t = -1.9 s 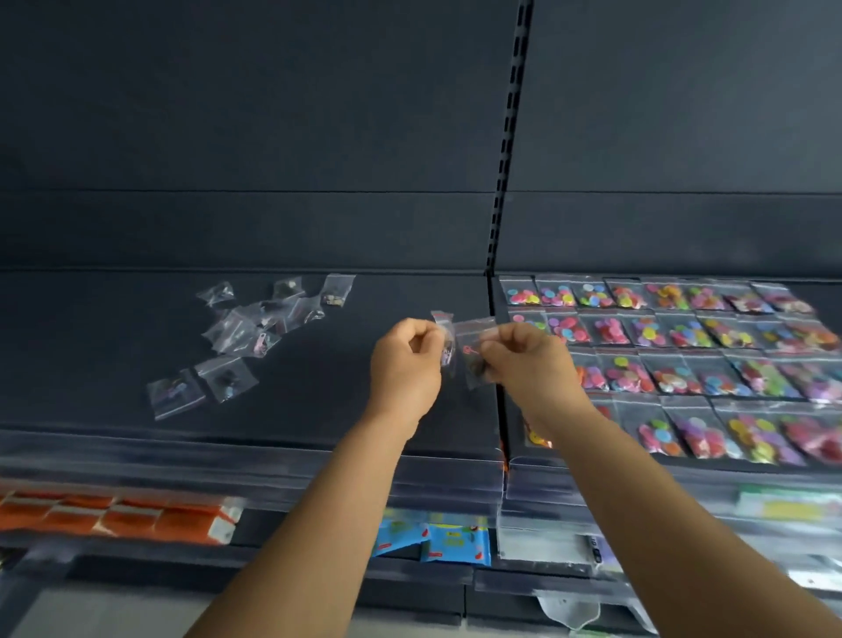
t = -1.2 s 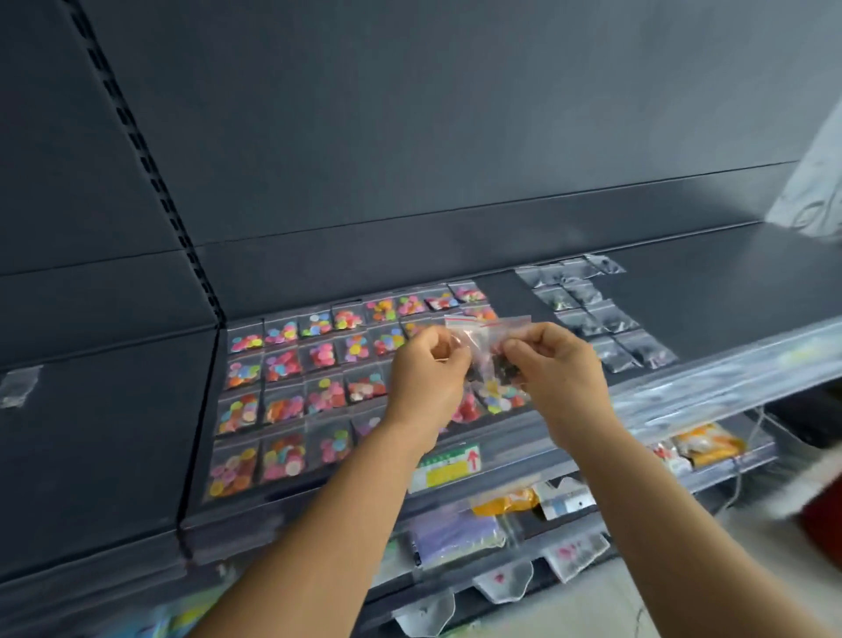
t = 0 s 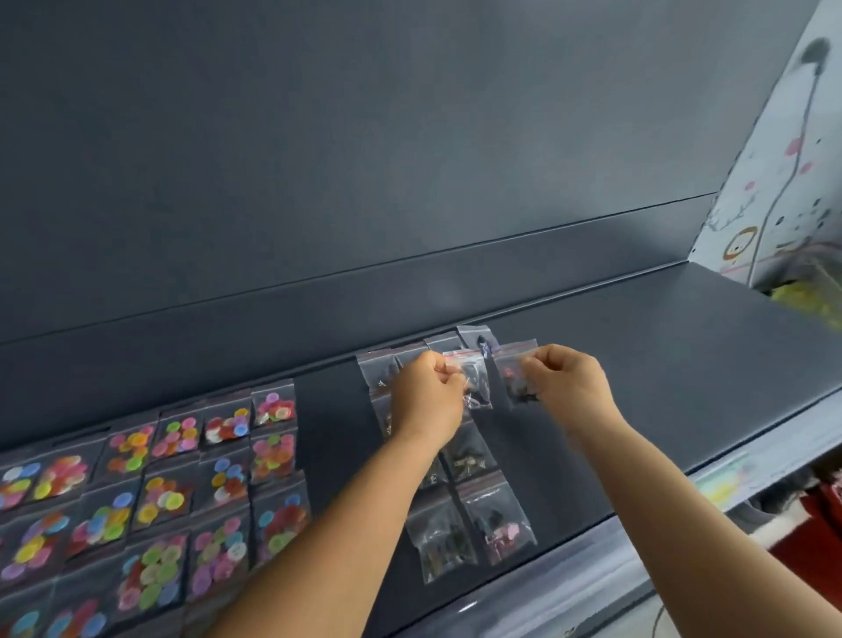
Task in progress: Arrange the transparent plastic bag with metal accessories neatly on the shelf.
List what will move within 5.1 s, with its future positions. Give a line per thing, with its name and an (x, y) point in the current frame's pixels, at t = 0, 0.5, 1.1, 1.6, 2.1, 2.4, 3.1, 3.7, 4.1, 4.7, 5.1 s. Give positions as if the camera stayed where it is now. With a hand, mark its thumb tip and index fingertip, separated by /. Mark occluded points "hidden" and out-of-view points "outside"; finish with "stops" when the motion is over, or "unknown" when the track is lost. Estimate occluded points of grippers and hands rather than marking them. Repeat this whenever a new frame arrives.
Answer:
left hand: (455, 373)/(462, 372) (459, 369)/(448, 339) (486, 391)/(484, 368) (488, 395)/(486, 378) (470, 393)/(448, 354) (367, 446)/(330, 394) outside unknown
right hand: (530, 361)/(522, 376) (512, 364)/(515, 345) (511, 381)/(495, 367) (510, 381)/(489, 369) (477, 392)/(461, 355) (376, 448)/(355, 386) outside unknown

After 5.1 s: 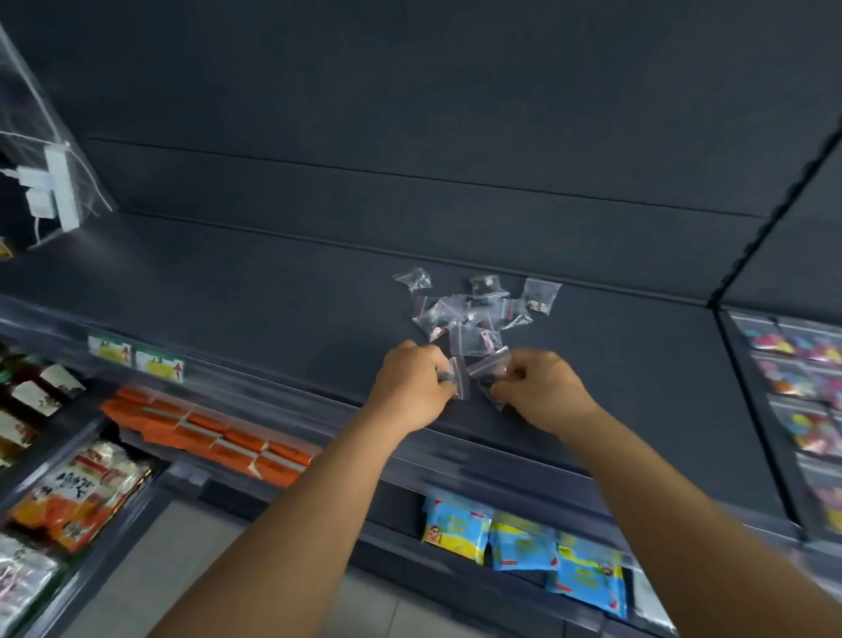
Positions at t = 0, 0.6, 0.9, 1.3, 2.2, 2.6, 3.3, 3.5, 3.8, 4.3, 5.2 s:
clear bag of dark metal accessories: (454, 378) (727, 382) outside outside outside outside outside outside outside hidden hidden
clear bag of dark metal accessories: (491, 375) (765, 368) outside outside outside outside outside outside outside outside outside
left hand: (449, 378)/(446, 374) (722, 375)/(719, 381) outside outside outside outside outside outside outside outside outside
right hand: (499, 389)/(502, 387) (769, 379)/(767, 387) outside outside outside outside outside outside outside outside outside

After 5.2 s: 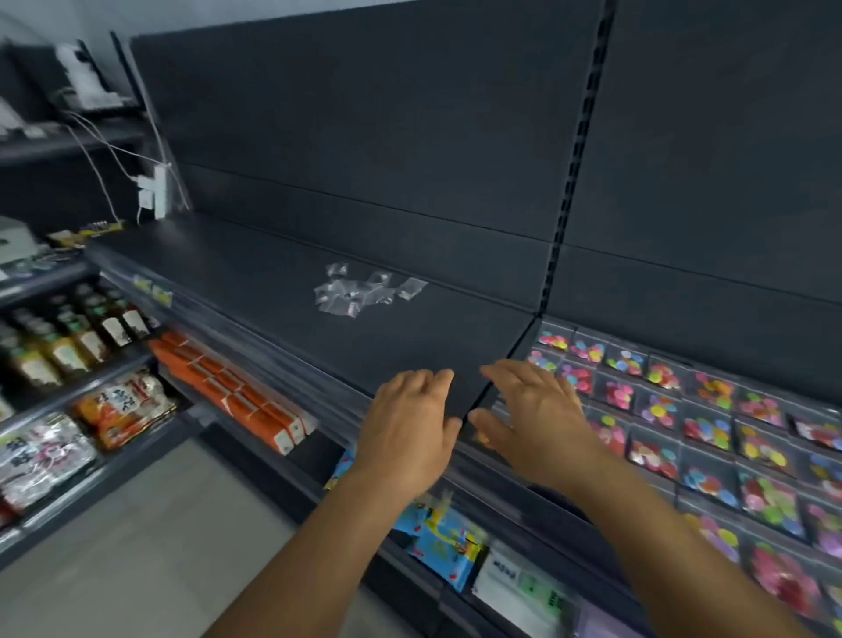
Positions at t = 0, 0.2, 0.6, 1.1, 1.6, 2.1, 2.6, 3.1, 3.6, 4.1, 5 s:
clear bag of pink metal clips: (342, 305) (342, 305) (342, 305) (338, 301) (339, 314) (348, 320) (352, 308) (425, 307) (713, 452) outside outside
clear bag of black metal clips: hidden hidden (368, 282) (364, 292) (360, 317) (367, 326) (356, 315) (440, 313) (788, 497) outside outside
left hand: (463, 404)/(450, 351) (406, 369)/(394, 323) (352, 319)/(348, 289) (347, 316)/(353, 297) (334, 311)/(336, 300) (345, 319)/(344, 304) (348, 315)/(340, 316) (430, 321)/(432, 320) (717, 477)/(719, 485) outside outside
right hand: (467, 404)/(479, 355) (408, 366)/(421, 324) (365, 311)/(373, 284) (365, 306)/(361, 295) (366, 321)/(377, 310) (369, 334)/(399, 326) (374, 326)/(374, 314) (467, 324)/(457, 317) (758, 499)/(760, 497) outside outside

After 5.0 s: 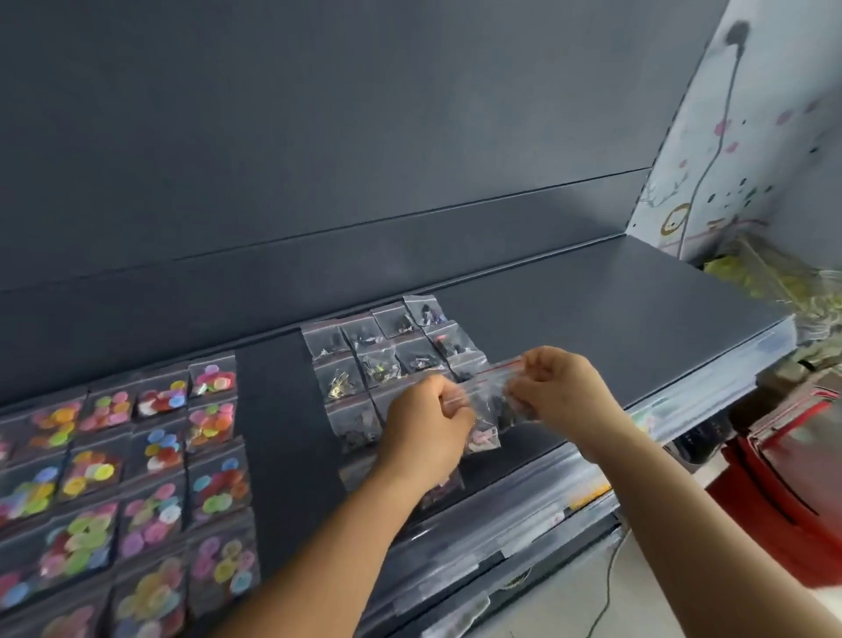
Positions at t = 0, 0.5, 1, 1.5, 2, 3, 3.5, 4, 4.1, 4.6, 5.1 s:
clear bag of pink metal clips: (475, 417) (481, 431) (478, 442) (484, 445) (477, 442) stops
clear bag of black metal clips: (507, 393) (508, 418) (511, 426) (510, 427) (517, 425) stops
left hand: (466, 404)/(466, 401) (487, 421)/(464, 394) (501, 438)/(485, 435) (489, 433)/(463, 386) (249, 524)/(196, 458) unknown
right hand: (517, 390)/(514, 387) (519, 404)/(513, 380) (518, 428)/(509, 428) (497, 429)/(475, 397) (256, 547)/(225, 447) outside outside outside outside outside outside

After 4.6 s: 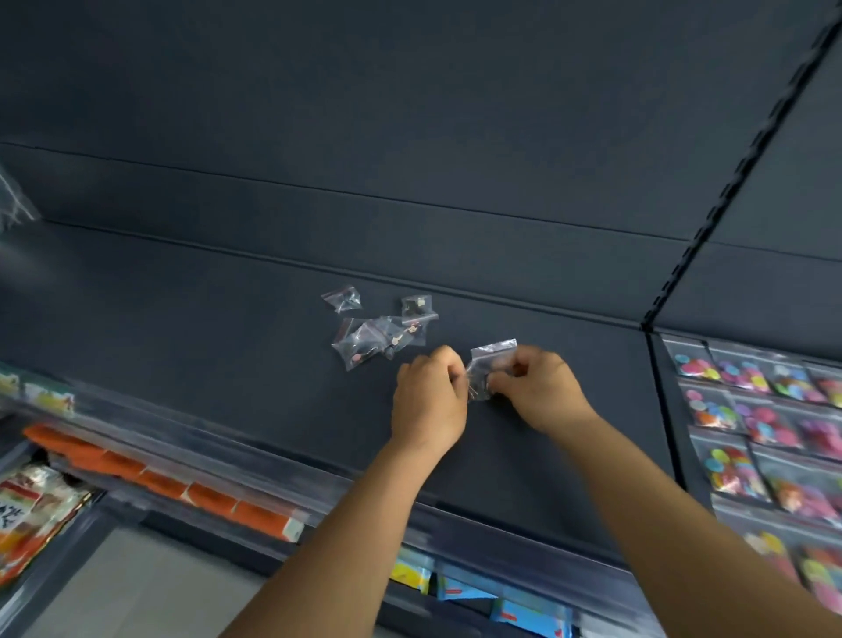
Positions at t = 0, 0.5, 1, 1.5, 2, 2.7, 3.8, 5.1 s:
small clear bag of metal accessories: (471, 380) (677, 403) outside outside outside outside outside outside
small clear bag of metal studs: (493, 363) (742, 423) outside outside outside outside outside outside
left hand: (458, 371)/(462, 376) (684, 423)/(656, 353) outside outside outside outside outside outside
right hand: (492, 375)/(496, 375) (714, 425)/(714, 433) outside outside outside outside outside outside

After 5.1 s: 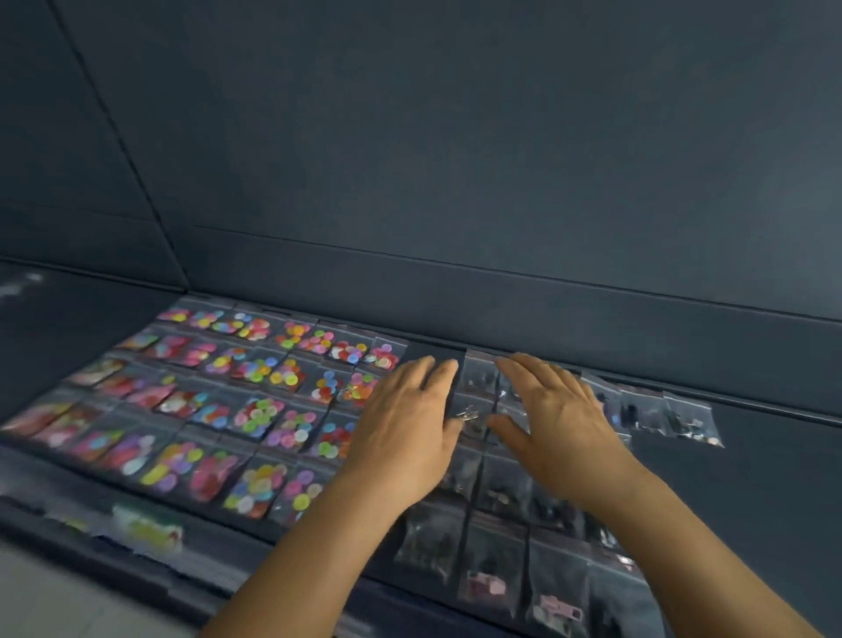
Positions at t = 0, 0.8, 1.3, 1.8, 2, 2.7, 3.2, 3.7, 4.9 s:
small clear bag of metal pieces: hidden outside outside outside outside outside outside (6, 328) (436, 458)
small clear bag of metal pieces: hidden outside outside outside outside outside outside (13, 330) (489, 496)
left hand: (462, 405)/(453, 339) outside outside outside outside outside outside outside (426, 456)/(417, 452)
right hand: (485, 408)/(496, 345) outside outside outside outside outside outside outside (481, 516)/(462, 498)

